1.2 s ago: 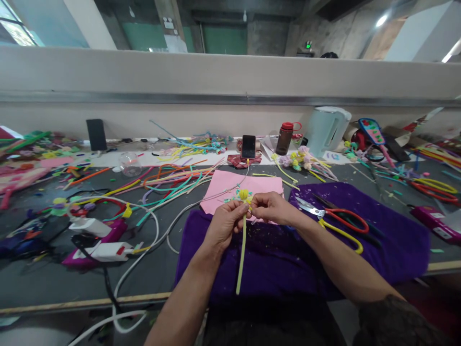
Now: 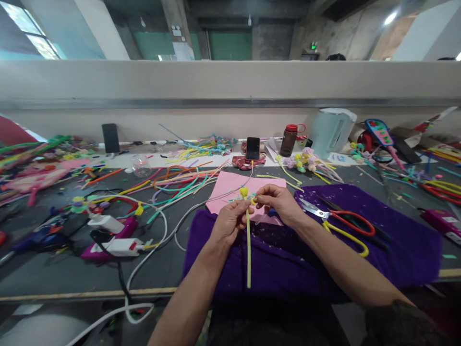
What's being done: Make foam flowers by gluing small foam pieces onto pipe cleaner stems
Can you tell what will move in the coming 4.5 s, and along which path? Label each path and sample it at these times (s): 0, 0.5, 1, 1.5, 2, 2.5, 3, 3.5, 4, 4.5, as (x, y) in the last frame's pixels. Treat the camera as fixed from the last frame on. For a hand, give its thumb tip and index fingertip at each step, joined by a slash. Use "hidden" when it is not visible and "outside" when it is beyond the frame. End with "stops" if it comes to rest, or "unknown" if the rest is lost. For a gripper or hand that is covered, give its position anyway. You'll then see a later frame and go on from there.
blue hot glue gun: hidden hidden hidden hidden (278, 210) (289, 201) (284, 201) (285, 210) (292, 202) (288, 210)
right hand: (257, 200)/(258, 198) (253, 203)/(253, 202) (257, 205)/(256, 206) (259, 207)/(258, 209) (282, 219)/(289, 213) (289, 211)/(289, 208) (287, 212)/(270, 212) (287, 223)/(272, 225) (298, 209)/(279, 217) (289, 223)/(276, 227)

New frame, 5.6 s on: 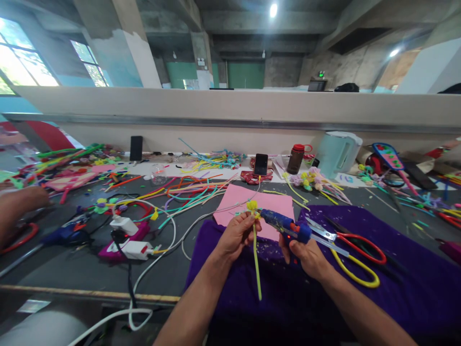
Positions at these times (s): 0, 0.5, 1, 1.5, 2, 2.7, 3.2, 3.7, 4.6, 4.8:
yellow flower on a light green pipe cleaner stem: (255, 249) (255, 248) (254, 248) (253, 248) (252, 248) (256, 258) (249, 262) (246, 265) stops
blue hot glue gun: (290, 228) (289, 228) (289, 228) (288, 228) (279, 221) (281, 232) stops
left hand: (256, 216)/(258, 223) (257, 216)/(258, 222) (256, 216)/(258, 224) (256, 216)/(258, 224) (256, 216)/(257, 225) (268, 225)/(267, 240) (268, 228)/(269, 238) (268, 231)/(270, 242) stops
right hand: (289, 241)/(289, 263) (290, 240)/(289, 263) (289, 240)/(290, 262) (287, 240)/(287, 258) (282, 230)/(288, 224) (275, 230)/(271, 229) (281, 214)/(278, 215) (283, 225)/(278, 226) (280, 227)/(275, 229) (280, 227)/(277, 228)

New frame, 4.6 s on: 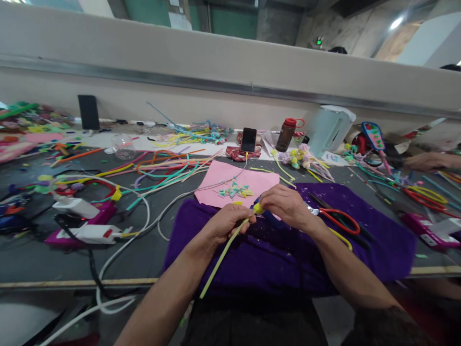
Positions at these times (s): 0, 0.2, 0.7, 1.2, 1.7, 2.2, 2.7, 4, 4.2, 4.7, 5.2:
yellow flower on a light green pipe cleaner stem: (227, 247) (227, 247) (227, 246) (227, 242) (229, 243) (226, 242) (227, 243) (250, 230) (249, 234) stops
left hand: (253, 213)/(254, 223) (254, 214)/(255, 224) (255, 214)/(255, 224) (250, 205)/(252, 216) (246, 203)/(247, 214) (255, 213)/(251, 226) (257, 218)/(253, 229) (240, 197)/(245, 194) (240, 197)/(243, 195) (242, 197)/(244, 199) (244, 200)/(246, 196)
right hand: (265, 207)/(260, 209) (265, 206)/(262, 208) (264, 208)/(262, 209) (278, 192)/(270, 184) (264, 201)/(261, 198) (258, 227)/(252, 203) (257, 228)/(258, 215) (243, 204)/(248, 211) (241, 207)/(247, 214) (239, 211)/(246, 219) (242, 208)/(245, 218)

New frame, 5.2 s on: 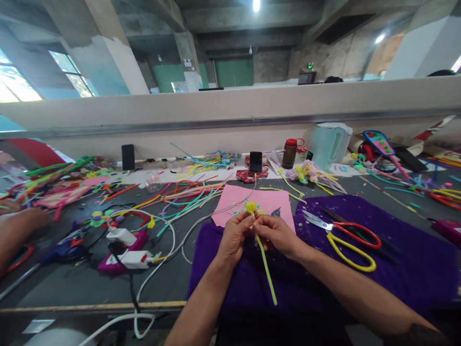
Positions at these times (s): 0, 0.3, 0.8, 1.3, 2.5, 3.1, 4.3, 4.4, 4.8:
yellow flower on a light green pipe cleaner stem: (263, 253) (263, 253) (263, 254) (264, 256) (266, 256) (273, 252) (243, 254) stops
left hand: (256, 218)/(257, 214) (253, 216)/(257, 216) (253, 216)/(256, 219) (254, 216)/(257, 219) (254, 217)/(256, 218) (254, 217)/(259, 215) (259, 219)/(258, 228) stops
right hand: (254, 226)/(259, 235) (253, 227)/(259, 236) (253, 228)/(259, 236) (253, 228)/(258, 238) (255, 228)/(257, 236) (260, 226)/(261, 231) (260, 221)/(258, 218) stops

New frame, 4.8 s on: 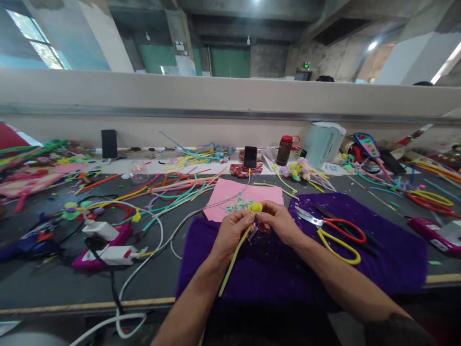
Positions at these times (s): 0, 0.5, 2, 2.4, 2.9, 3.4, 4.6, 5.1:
yellow flower on a light green pipe cleaner stem: (237, 249) (236, 249) (236, 247) (235, 249) (234, 249) (234, 249) (253, 247) (254, 248)
left hand: (256, 215)/(254, 224) (257, 216)/(254, 225) (251, 213)/(249, 217) (250, 211)/(249, 218) (251, 213)/(248, 219) (252, 212)/(247, 219) (251, 213)/(252, 214) (250, 214)/(250, 217)
right hand: (255, 215)/(255, 214) (256, 214)/(255, 214) (263, 209)/(258, 207) (260, 217)/(250, 207) (260, 218)/(249, 209) (260, 219)/(249, 212) (251, 220)/(251, 230) (249, 223)/(252, 233)

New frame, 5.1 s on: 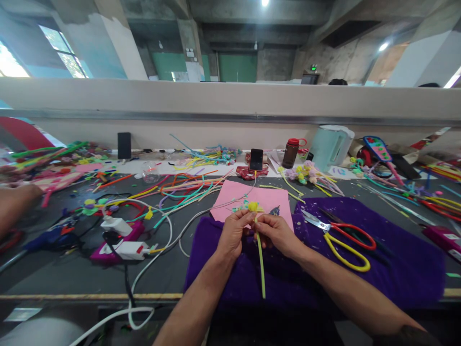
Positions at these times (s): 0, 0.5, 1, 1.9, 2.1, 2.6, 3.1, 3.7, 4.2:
left hand: (256, 214)/(256, 218) (258, 217)/(259, 218) (254, 212)/(254, 218) (257, 215)/(257, 214) (257, 215)/(257, 214) (259, 218)/(257, 215) (257, 217)/(260, 218) (259, 216)/(259, 221) (263, 221)/(257, 226)
right hand: (255, 224)/(258, 234) (258, 221)/(258, 232) (261, 218)/(259, 225) (255, 225)/(259, 235) (255, 225)/(259, 236) (256, 227)/(259, 236) (258, 222)/(257, 230) (263, 215)/(262, 220) (261, 217)/(263, 222)

